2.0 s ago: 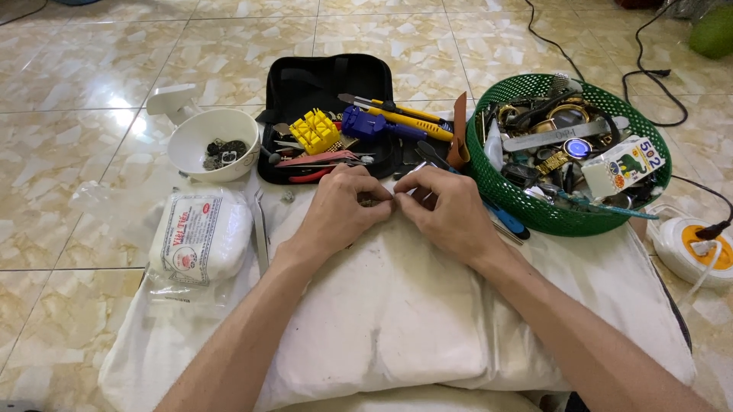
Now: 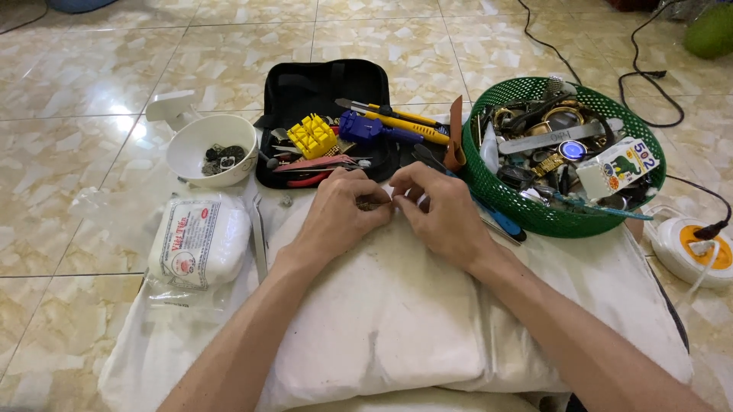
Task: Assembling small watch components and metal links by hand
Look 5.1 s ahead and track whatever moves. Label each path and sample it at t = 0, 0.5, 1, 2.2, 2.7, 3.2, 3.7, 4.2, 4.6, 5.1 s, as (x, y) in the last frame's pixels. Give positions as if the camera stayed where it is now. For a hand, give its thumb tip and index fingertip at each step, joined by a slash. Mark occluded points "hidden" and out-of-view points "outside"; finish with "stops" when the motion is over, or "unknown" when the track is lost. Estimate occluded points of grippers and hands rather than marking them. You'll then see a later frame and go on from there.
left hand: (394, 207)/(390, 203) (395, 206)/(393, 202) (394, 208)/(390, 203) (392, 208)/(389, 202) (387, 207)/(389, 201) (384, 211)/(389, 199) (380, 213)/(380, 184) (384, 209)/(381, 184) stops
right hand: (397, 201)/(388, 188) (400, 199)/(392, 188) (400, 200)/(392, 185) (402, 202)/(393, 184) (402, 209)/(392, 194) (406, 208)/(399, 183) (399, 208)/(400, 182) (396, 205)/(398, 184) (401, 206)/(397, 181) (401, 205)/(391, 173)

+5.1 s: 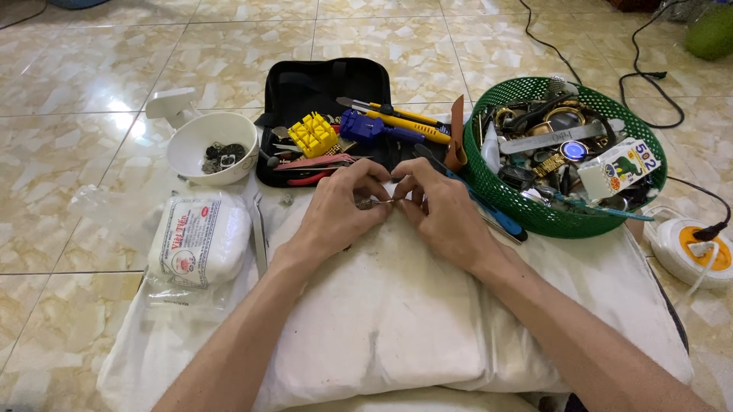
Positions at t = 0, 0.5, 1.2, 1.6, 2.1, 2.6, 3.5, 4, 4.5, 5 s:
right hand: (403, 204)/(393, 172) (403, 207)/(398, 175) (399, 206)/(399, 180) (405, 210)/(396, 181) (406, 208)/(401, 183) (403, 207)/(402, 185) (403, 206)/(404, 189) (399, 203)/(397, 201) stops

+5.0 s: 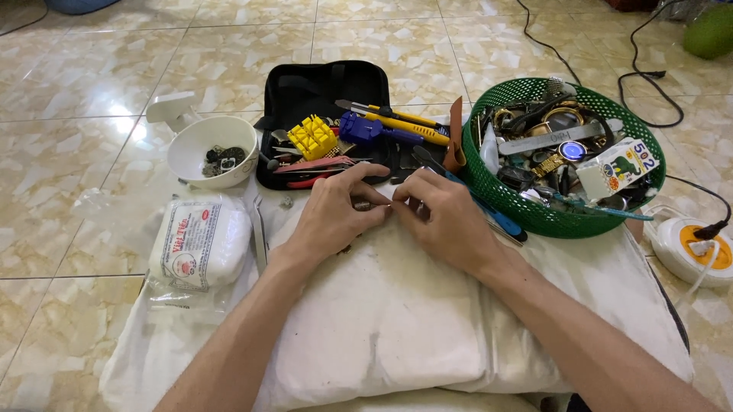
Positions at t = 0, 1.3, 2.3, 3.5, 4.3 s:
small watchmaker's hammer: (487, 220) (427, 189) (421, 194) (417, 198) (415, 200)
right hand: (395, 208)/(394, 204) (434, 191)/(435, 189) (423, 195)/(413, 189) (423, 193)/(412, 190) (422, 198)/(409, 192)

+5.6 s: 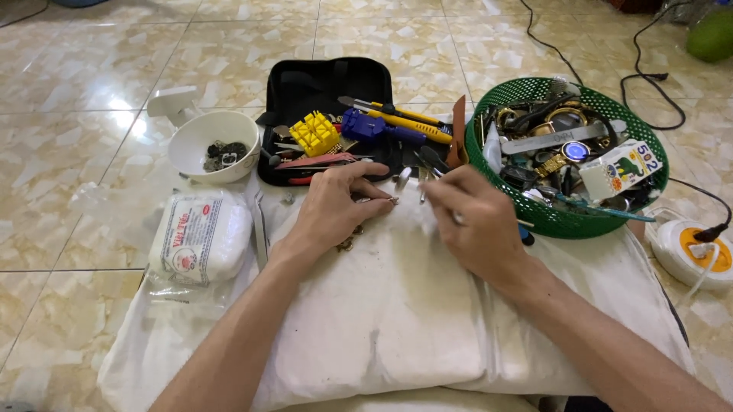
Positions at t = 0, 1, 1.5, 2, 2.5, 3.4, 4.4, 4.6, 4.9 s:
left hand: (385, 210)/(386, 171) (384, 211)/(391, 171) (384, 211)/(390, 164) (386, 212)/(386, 160) (385, 213)/(386, 161) (386, 213)/(391, 168) (385, 197)/(389, 193) stops
right hand: (428, 195)/(418, 190) (429, 193)/(415, 187) (432, 189)/(420, 185) (430, 193)/(417, 190) (428, 195)/(418, 193) (438, 184)/(428, 181) (412, 176)/(411, 172) (412, 174)/(412, 173) (404, 180)/(404, 178)

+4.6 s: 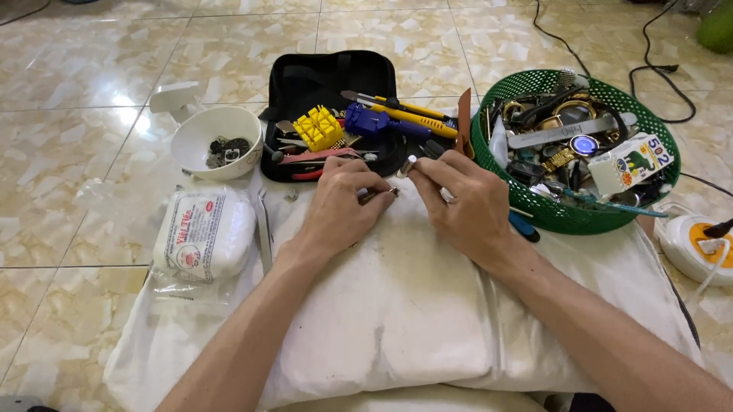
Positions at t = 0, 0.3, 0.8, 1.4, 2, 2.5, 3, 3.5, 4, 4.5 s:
metal link watch band: (371, 197) (371, 195) (371, 193) (371, 195) (371, 195) (371, 193) (371, 193) (373, 182) (382, 181) (384, 182)
small watchmaker's hammer: (431, 182) (423, 188) (427, 182) (422, 186) (421, 192) (427, 178) (438, 162) (425, 188) (431, 190) (435, 189)
left hand: (387, 193)/(393, 190) (388, 193)/(392, 189) (388, 192)/(392, 190) (388, 193)/(393, 191) (390, 194)/(393, 193) (391, 193)/(395, 192) (391, 193)/(395, 189) (392, 177)/(393, 182) stops
right hand: (415, 170)/(415, 169) (407, 176)/(407, 174) (410, 173)/(410, 172) (406, 177)/(408, 179) (409, 176)/(412, 183) (415, 170)/(415, 182) (424, 159)/(428, 166) (409, 188)/(403, 160) (404, 178)/(399, 166) (400, 184)/(399, 175)

